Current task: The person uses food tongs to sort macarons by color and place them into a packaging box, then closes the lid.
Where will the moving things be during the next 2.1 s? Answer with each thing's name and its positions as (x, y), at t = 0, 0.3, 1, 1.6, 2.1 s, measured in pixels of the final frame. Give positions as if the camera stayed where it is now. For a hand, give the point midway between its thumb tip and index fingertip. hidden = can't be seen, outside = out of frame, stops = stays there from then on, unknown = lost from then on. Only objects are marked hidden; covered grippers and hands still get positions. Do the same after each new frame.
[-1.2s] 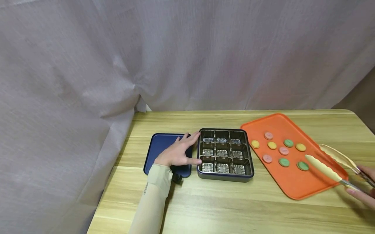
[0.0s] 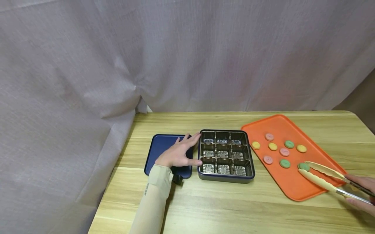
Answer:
yellow-tipped metal tongs: (341, 185) (340, 184) (336, 181) (316, 166) hidden
green macaron: (304, 167) (303, 167) (299, 164) (281, 154) hidden
right hand: (347, 182) (346, 183) (342, 179) (323, 166) unknown

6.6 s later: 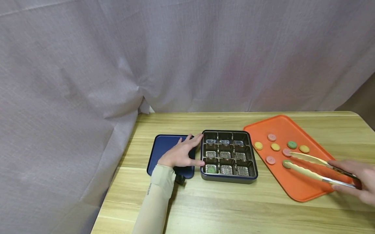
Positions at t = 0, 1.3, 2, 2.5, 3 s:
yellow-tipped metal tongs: (325, 171) (323, 176) (324, 172) (316, 164) hidden
green macaron: (287, 164) (288, 165) (288, 161) (281, 153) hidden
right hand: (334, 172) (331, 178) (333, 174) (325, 166) unknown

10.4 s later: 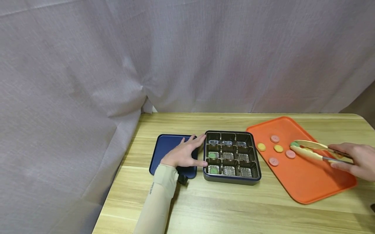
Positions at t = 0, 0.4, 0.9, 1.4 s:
yellow-tipped metal tongs: (325, 153) (321, 151) (309, 147) hidden
green macaron: (295, 145) (290, 142) (278, 140) hidden
right hand: (333, 156) (328, 152) (316, 149) unknown

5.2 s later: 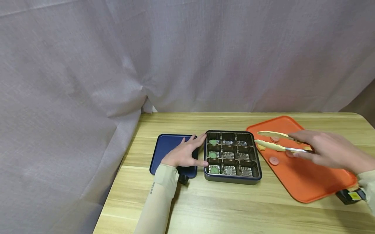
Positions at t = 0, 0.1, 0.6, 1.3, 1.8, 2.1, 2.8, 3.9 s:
yellow-tipped metal tongs: hidden (293, 146) (313, 155) (324, 162) (324, 162) (323, 162) (320, 159) hidden

